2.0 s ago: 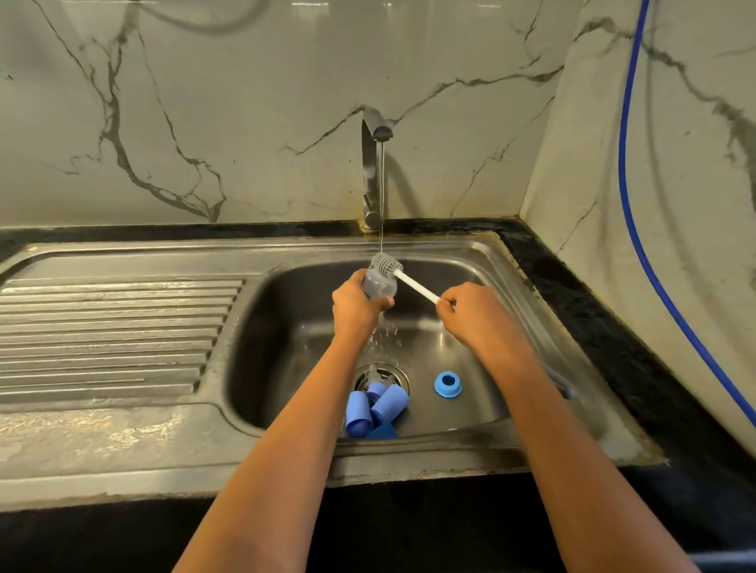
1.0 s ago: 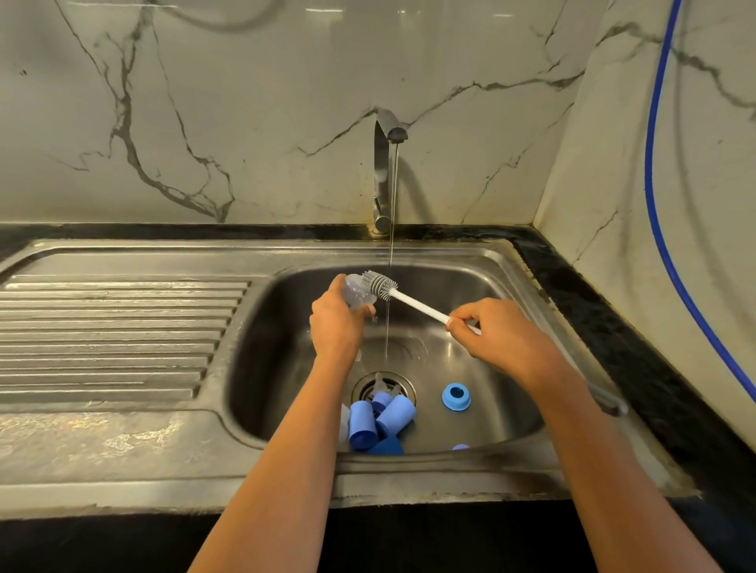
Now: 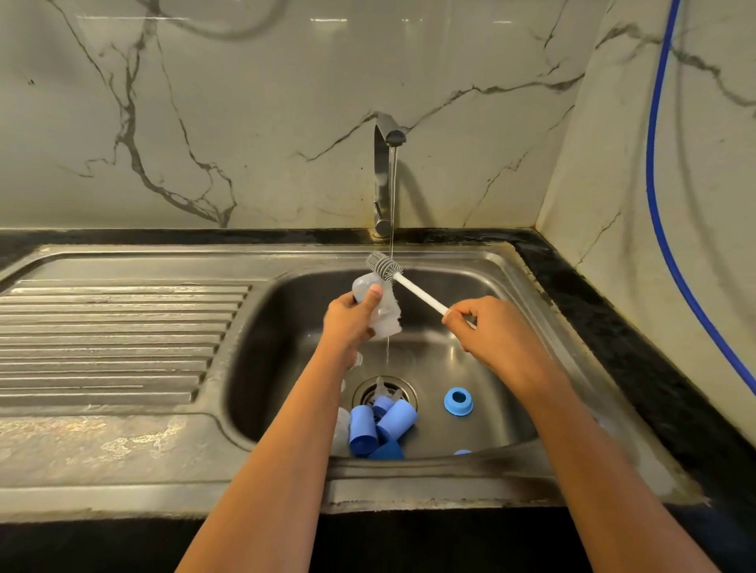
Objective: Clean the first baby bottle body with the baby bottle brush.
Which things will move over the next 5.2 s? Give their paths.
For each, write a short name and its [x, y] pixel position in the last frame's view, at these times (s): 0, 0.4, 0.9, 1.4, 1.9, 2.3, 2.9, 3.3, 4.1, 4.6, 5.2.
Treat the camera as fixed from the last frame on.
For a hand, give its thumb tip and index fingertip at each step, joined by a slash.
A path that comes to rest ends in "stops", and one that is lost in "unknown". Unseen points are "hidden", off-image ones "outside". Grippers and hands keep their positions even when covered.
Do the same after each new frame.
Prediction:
clear baby bottle with blue print: [379, 306] [385, 296] [366, 287] [351, 287] [354, 292] [360, 293] [356, 299] [351, 297] [332, 297] [334, 287] [346, 276]
white and grey bottle brush: [458, 318] [456, 317] [457, 320] [452, 324] [461, 326] [459, 328] [455, 330] [456, 338] [452, 342] [455, 339] [462, 327]
left hand: [376, 288]/[374, 298] [372, 279]/[379, 298] [353, 273]/[366, 283] [333, 273]/[345, 282] [346, 264]/[346, 281] [345, 273]/[361, 282] [350, 273]/[358, 292] [340, 277]/[338, 293] [345, 278]/[339, 289] [353, 274]/[343, 283] [368, 273]/[354, 272]
right hand: [454, 314]/[452, 334] [452, 312]/[446, 329] [451, 315]/[438, 324] [447, 318]/[437, 333] [455, 319]/[444, 334] [454, 322]/[441, 335] [447, 324]/[436, 340] [447, 331]/[438, 346] [444, 334]/[441, 351] [445, 327]/[449, 349] [451, 318]/[461, 343]

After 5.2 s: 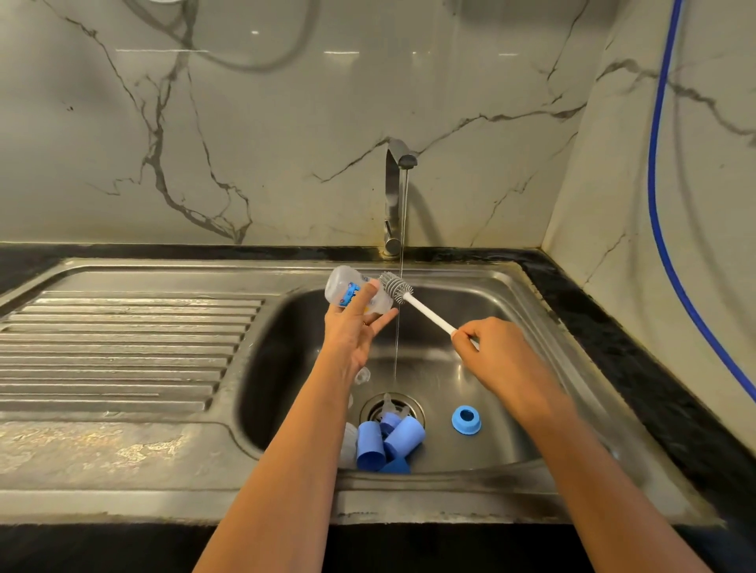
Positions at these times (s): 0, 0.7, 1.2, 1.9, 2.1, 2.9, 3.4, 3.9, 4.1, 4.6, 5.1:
clear baby bottle with blue print: [357, 292] [338, 302] [350, 297] [341, 298] [350, 296] [353, 300] [353, 297] [348, 295] [330, 298] [356, 294] [397, 281]
white and grey bottle brush: [470, 343] [461, 351] [465, 344] [463, 351] [462, 348] [462, 348] [459, 349] [451, 337] [443, 349] [462, 344] [493, 341]
left hand: [379, 289]/[365, 288] [360, 286]/[340, 299] [372, 290]/[351, 295] [358, 287]/[342, 298] [370, 286]/[350, 291] [345, 284]/[346, 294] [344, 285]/[353, 289] [363, 287]/[346, 293] [343, 287]/[321, 299] [373, 297]/[355, 290] [405, 280]/[391, 278]
right hand: [460, 333]/[470, 358] [450, 339]/[454, 361] [455, 332]/[459, 357] [452, 339]/[452, 359] [455, 337]/[459, 362] [453, 337]/[458, 359] [455, 341]/[448, 358] [443, 325]/[443, 348] [434, 338]/[435, 364] [458, 333]/[457, 350] [489, 328]/[488, 335]

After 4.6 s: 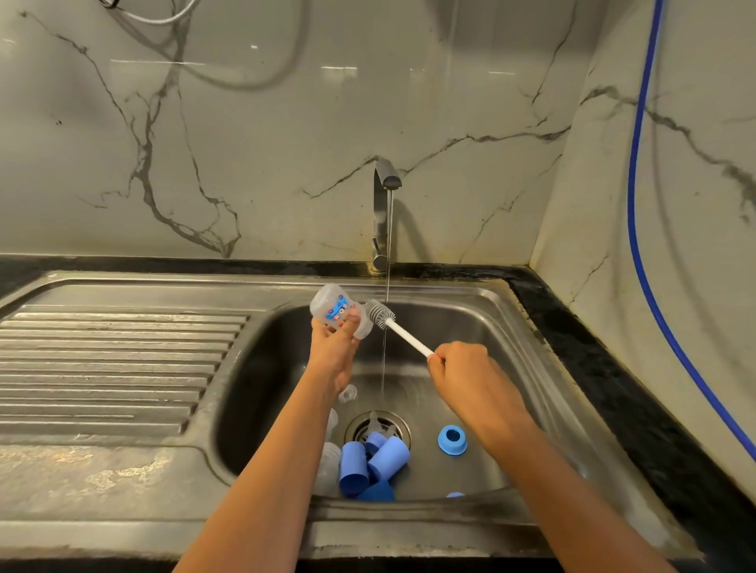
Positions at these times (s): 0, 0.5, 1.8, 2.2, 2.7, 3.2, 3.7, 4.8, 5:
clear baby bottle with blue print: [341, 312] [383, 298] [380, 303] [375, 313] [363, 344] [362, 354] [372, 352] stops
white and grey bottle brush: [445, 365] [477, 362] [490, 345] [504, 353] [481, 351] [471, 382] [470, 394] [475, 402] [475, 391]
left hand: [358, 315]/[341, 307] [391, 298]/[378, 295] [370, 286]/[389, 305] [382, 294]/[379, 312] [373, 326]/[369, 345] [366, 342]/[350, 350] [375, 338]/[360, 343] stops
right hand: [441, 354]/[440, 371] [473, 348]/[472, 356] [481, 321]/[481, 339] [476, 329]/[471, 342] [447, 340]/[441, 343] [438, 368]/[438, 372] [443, 370]/[442, 385] [445, 385]/[449, 405] [451, 372]/[452, 388]

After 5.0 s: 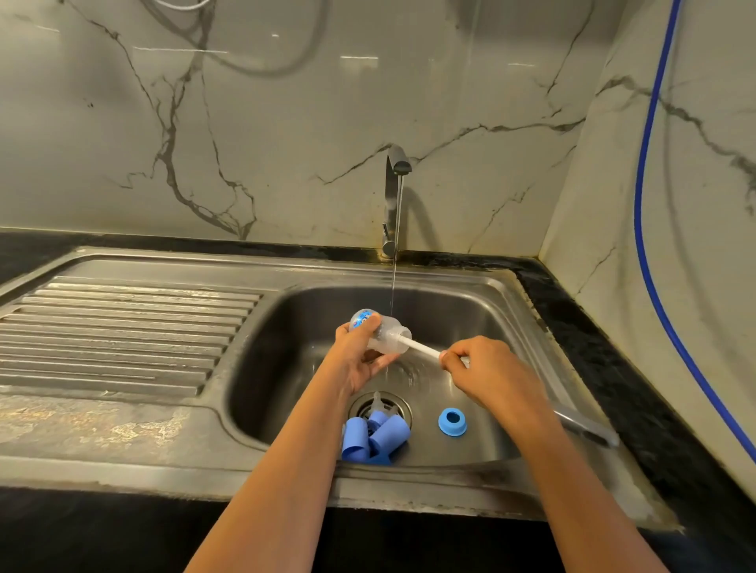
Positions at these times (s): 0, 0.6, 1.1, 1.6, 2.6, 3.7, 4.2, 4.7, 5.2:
white and grey bottle brush: [474, 371] [465, 374] [466, 377] [464, 381] [522, 352] [460, 375] stops
left hand: [383, 320]/[367, 321] [385, 317]/[369, 319] [387, 319]/[374, 324] [387, 322]/[378, 331] [375, 321]/[378, 338] [382, 314]/[365, 316] stops
right hand: [451, 352]/[452, 368] [450, 357]/[448, 376] [448, 364]/[445, 381] [447, 364]/[442, 383] [481, 339]/[470, 329] [444, 359]/[440, 377] [440, 350]/[438, 374] stops

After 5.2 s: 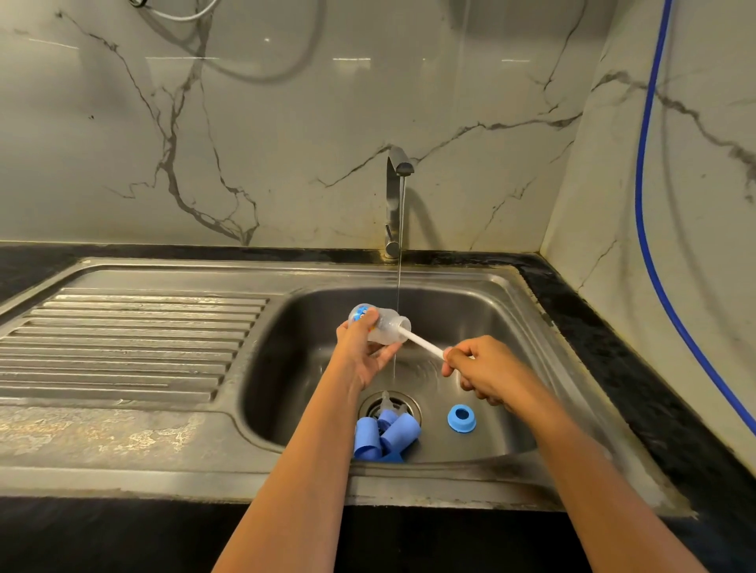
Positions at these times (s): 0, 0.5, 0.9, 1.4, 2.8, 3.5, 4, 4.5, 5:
clear baby bottle with blue print: [380, 324] [376, 324] [379, 326] [368, 326] [401, 290] [394, 304] [390, 298] [400, 285] [398, 293]
white and grey bottle brush: [469, 370] [463, 368] [464, 376] [464, 374] [521, 379] [523, 383] stops
left hand: [384, 314]/[370, 320] [380, 313]/[365, 319] [383, 315]/[365, 313] [369, 315]/[348, 316] [392, 277]/[397, 290] [387, 290]/[401, 301] [393, 291]/[372, 293] [409, 287]/[391, 259] [390, 287]/[399, 296]
right hand: [449, 351]/[444, 373] [443, 348]/[439, 370] [439, 359]/[436, 385] [443, 359]/[443, 378] [494, 357]/[499, 366] [495, 364]/[500, 370] stops

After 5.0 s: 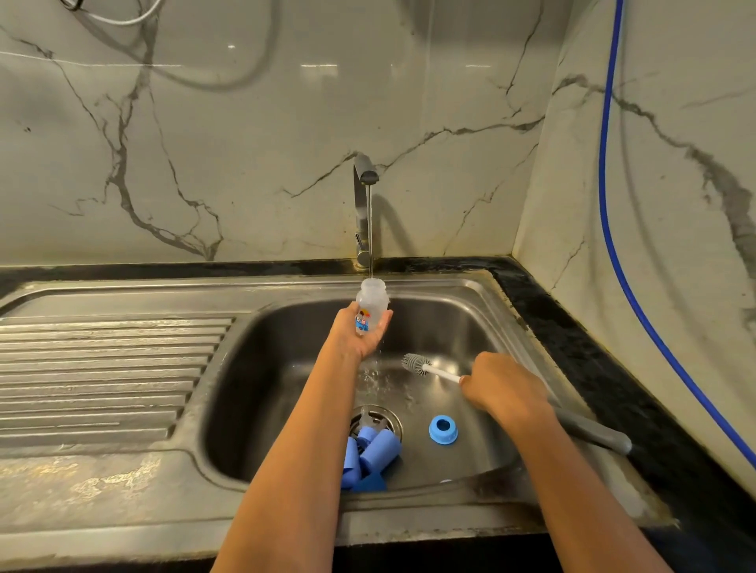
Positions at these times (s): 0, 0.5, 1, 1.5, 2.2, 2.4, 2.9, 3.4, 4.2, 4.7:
clear baby bottle with blue print: [371, 305] [368, 317] [369, 303] [355, 295] [330, 285] [312, 319] [153, 266] [20, 287] outside outside
white and grey bottle brush: [502, 395] [501, 395] [502, 394] [502, 400] [482, 402] [475, 397] [346, 350] [243, 338] [231, 336] [306, 337]
left hand: [363, 299]/[373, 307] [361, 306]/[372, 313] [361, 305]/[376, 315] [366, 296]/[343, 273] [346, 289]/[324, 257] [326, 318]/[303, 288] [185, 269]/[148, 239] [55, 298]/[15, 270] [32, 314]/outside [135, 289]/[99, 257]
right hand: [471, 377]/[477, 387] [472, 378]/[476, 385] [473, 376]/[476, 383] [471, 380]/[478, 385] [457, 383]/[465, 386] [446, 378]/[455, 378] [313, 334]/[325, 344] [207, 325]/[223, 339] [191, 326]/[205, 339] [269, 320]/[279, 339]

